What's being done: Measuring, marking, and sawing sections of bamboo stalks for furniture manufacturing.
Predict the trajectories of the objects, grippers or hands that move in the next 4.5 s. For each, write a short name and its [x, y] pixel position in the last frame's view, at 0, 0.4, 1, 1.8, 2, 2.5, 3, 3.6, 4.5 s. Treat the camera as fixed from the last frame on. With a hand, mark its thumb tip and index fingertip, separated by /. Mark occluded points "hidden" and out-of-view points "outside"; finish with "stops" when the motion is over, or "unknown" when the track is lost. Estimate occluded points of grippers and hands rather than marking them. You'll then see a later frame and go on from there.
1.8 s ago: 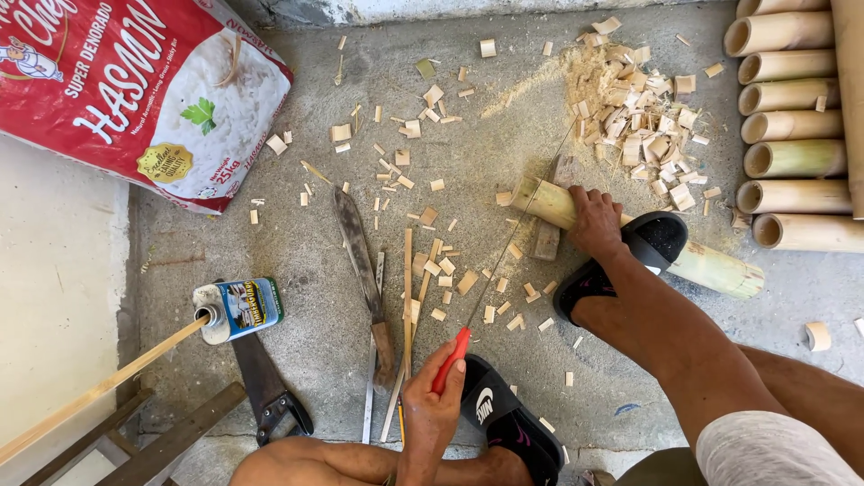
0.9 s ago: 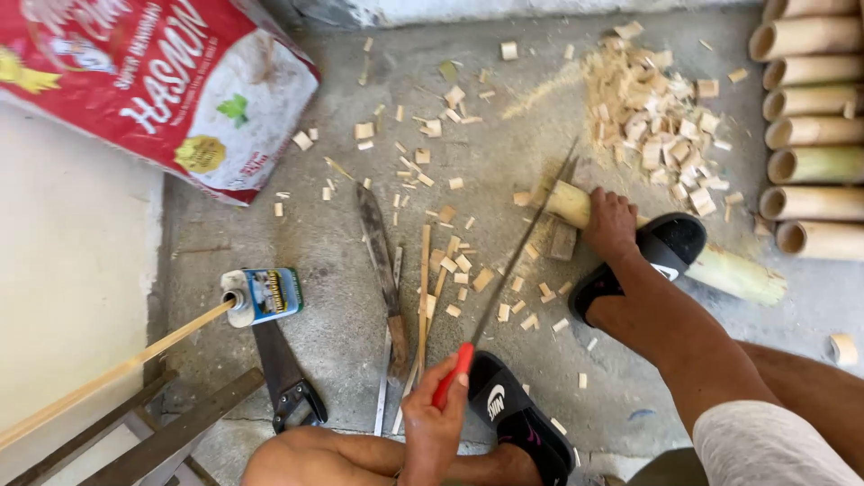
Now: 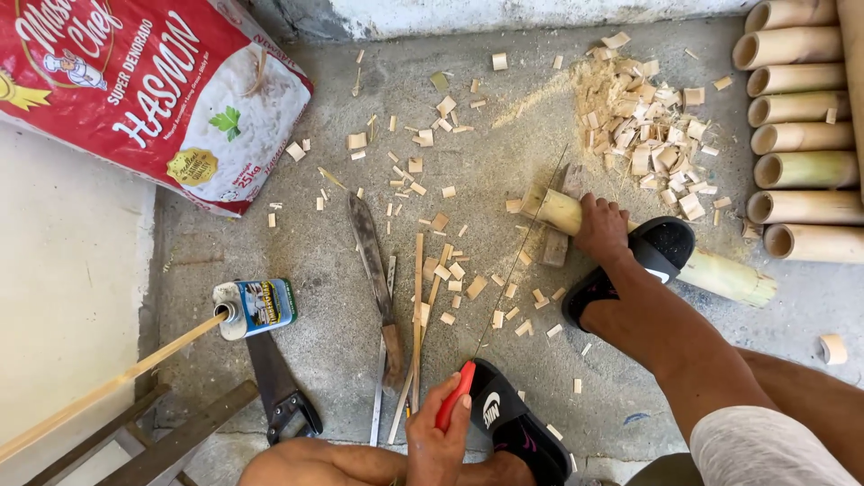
red-handled hand saw: [502, 292] [504, 291] [498, 305] [531, 241] [512, 280] [524, 248] [487, 240] [512, 265] [520, 273]
left hand: [465, 396]/[454, 375] [470, 398]/[457, 371] [457, 418]/[448, 391] [496, 343]/[488, 323] [472, 397]/[465, 373] [494, 344]/[485, 322] [456, 375]/[444, 350] [480, 384]/[466, 360] [487, 389]/[476, 366]
right hand: [586, 236]/[588, 208] [587, 225]/[588, 206] [587, 231]/[589, 206] [574, 229]/[591, 202] [583, 233]/[590, 202] [579, 227]/[587, 199] [579, 246]/[592, 208] [576, 241]/[585, 206] [553, 207]/[582, 204]

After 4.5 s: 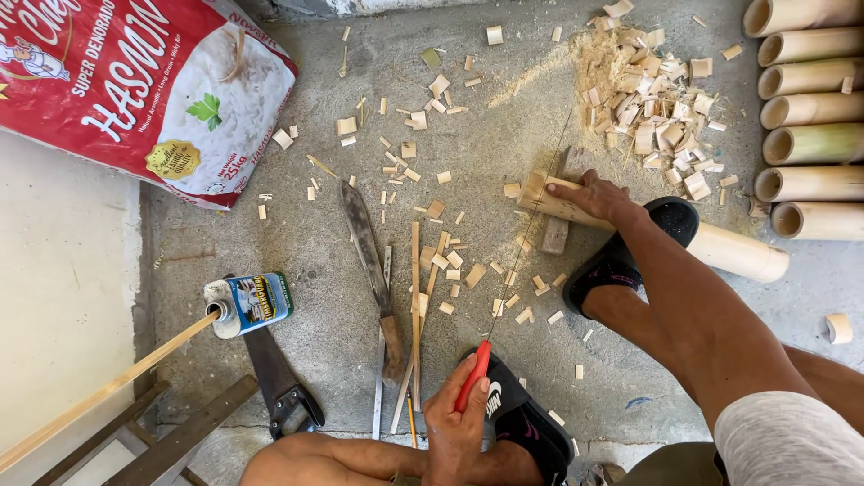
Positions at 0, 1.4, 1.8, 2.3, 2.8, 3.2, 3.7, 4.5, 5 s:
red-handled hand saw: [516, 262] [509, 284] [528, 244] [535, 219] [533, 229] [513, 279] [540, 187] [516, 252] [519, 243]
left hand: [484, 381]/[472, 358] [473, 410]/[461, 383] [498, 356]/[488, 333] [507, 328]/[496, 306] [504, 337]/[495, 314] [483, 399]/[474, 374] [517, 293]/[506, 273] [485, 369]/[481, 343] [495, 350]/[492, 322]
right hand: [549, 191]/[579, 186] [548, 191]/[579, 184] [549, 191]/[582, 185] [549, 191]/[578, 187] [548, 192]/[581, 187] [548, 187]/[581, 182] [573, 229]/[584, 186] [581, 220]/[588, 191] [576, 229]/[587, 197]

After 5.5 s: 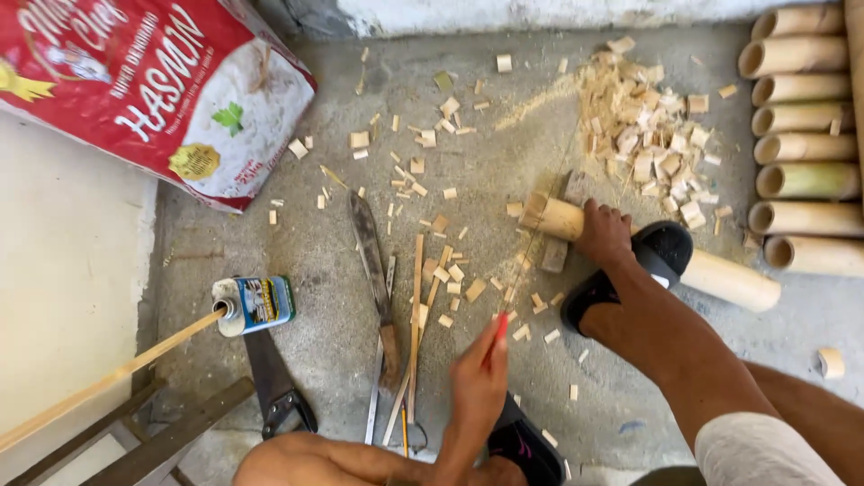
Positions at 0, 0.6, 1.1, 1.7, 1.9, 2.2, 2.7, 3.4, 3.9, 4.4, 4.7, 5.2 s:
red-handled hand saw: [529, 240] [542, 215] [539, 223] [542, 224] [506, 304] [539, 224] [541, 210] [543, 220] [541, 220] [527, 261] [539, 227] [541, 217]
left hand: [501, 342]/[495, 319] [518, 301]/[510, 279] [505, 323]/[499, 300] [516, 320]/[510, 297] [472, 410]/[464, 383] [511, 318]/[505, 295] [513, 296]/[505, 276] [513, 319]/[506, 297] [512, 306]/[506, 288] [501, 352]/[495, 328] [508, 326]/[503, 304] [510, 316]/[505, 295]

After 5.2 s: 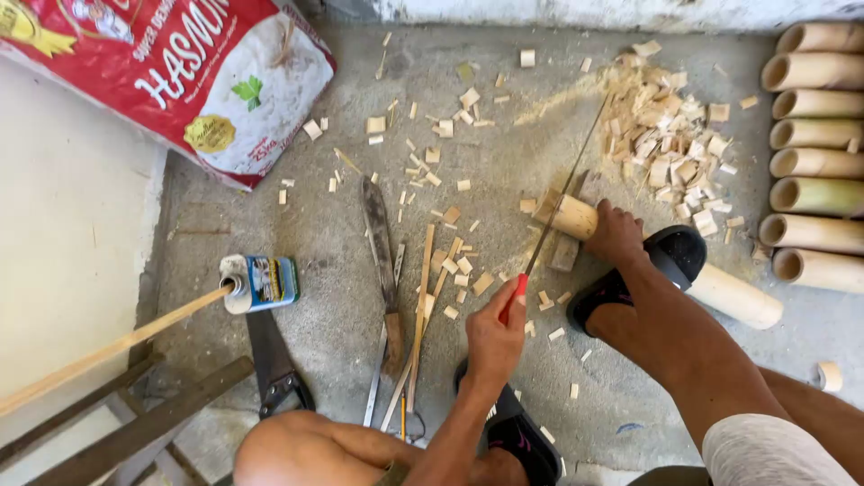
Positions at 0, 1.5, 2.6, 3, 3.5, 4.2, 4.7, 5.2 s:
red-handled hand saw: [556, 211] [513, 305] [547, 225] [532, 267] [503, 216] [501, 255] [522, 262] [524, 262]
long bamboo section: [582, 220] [579, 216] [579, 212] [575, 225] [566, 210] [584, 225] stops
left hand: [519, 308]/[515, 287] [484, 404]/[479, 377] [513, 321]/[506, 302] [501, 370]/[497, 345] [459, 363]/[449, 335] [458, 370]/[450, 347] [478, 370]/[469, 348] [482, 366]/[474, 343]
right hand: [587, 247]/[603, 214] [582, 245]/[599, 208] [582, 247]/[597, 209] [580, 244]/[595, 210] [555, 234]/[571, 194] [588, 262]/[600, 219] [587, 255]/[598, 208] [590, 249]/[599, 211]

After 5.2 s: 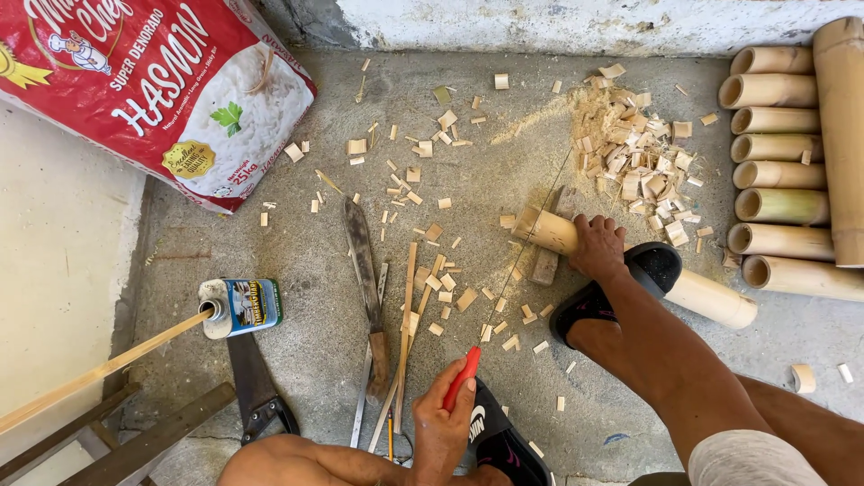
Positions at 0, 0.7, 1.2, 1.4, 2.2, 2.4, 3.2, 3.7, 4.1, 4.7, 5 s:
red-handled hand saw: [508, 278] [505, 301] [508, 295] [495, 314] [501, 298] [501, 318] [512, 296] [510, 291] [535, 234] [529, 252] [521, 258]
long bamboo section: [562, 235] [569, 233] [568, 234] [569, 236] [568, 234] [567, 242] [580, 230] [576, 228] [575, 229] [566, 235] [560, 233]
left hand: [472, 383]/[463, 361] [469, 410]/[460, 384] [473, 401]/[464, 371] [460, 419]/[450, 392] [466, 420]/[454, 395] [468, 426]/[458, 400] [472, 405]/[463, 380] [472, 400]/[463, 376] [506, 335]/[497, 314] [495, 349]/[487, 327] [492, 355]/[487, 332]

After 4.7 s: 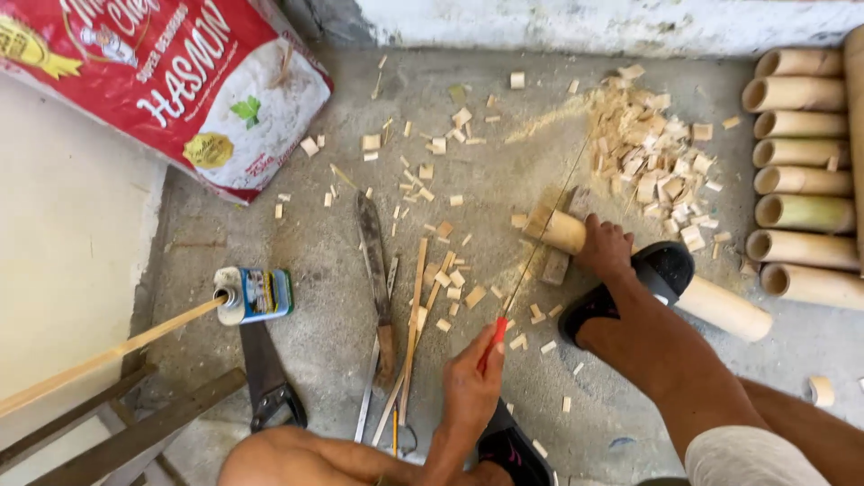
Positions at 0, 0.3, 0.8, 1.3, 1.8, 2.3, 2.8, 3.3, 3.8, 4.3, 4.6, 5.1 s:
red-handled hand saw: [535, 251] [527, 257] [529, 269] [528, 267] [524, 276] [518, 287] [500, 242] [464, 297] [470, 287] [479, 266] [474, 275] [469, 282]
long bamboo section: [570, 235] [564, 233] [568, 239] [567, 232] [569, 231] [567, 237] [568, 257] [654, 411] [654, 411] [746, 326] hidden outside
left hand: [498, 347]/[491, 325] [495, 353]/[490, 330] [497, 369]/[492, 347] [494, 374]/[488, 352] [488, 387]/[481, 363] [488, 381]/[482, 357] [468, 370]/[459, 347] [449, 368]/[442, 351] [458, 380]/[451, 360] [470, 370]/[459, 353] [465, 373]/[456, 357] [456, 371]/[448, 356]
right hand: [580, 258]/[591, 229] [576, 258]/[586, 227] [576, 258]/[585, 224] [579, 259]/[588, 224] [576, 260]/[586, 223] [575, 260]/[585, 224] [577, 250]/[590, 224] [630, 262]/[633, 258] [661, 226]/[656, 235] [691, 232]/[676, 242] [711, 172]/[762, 170] [605, 126]/[688, 78]

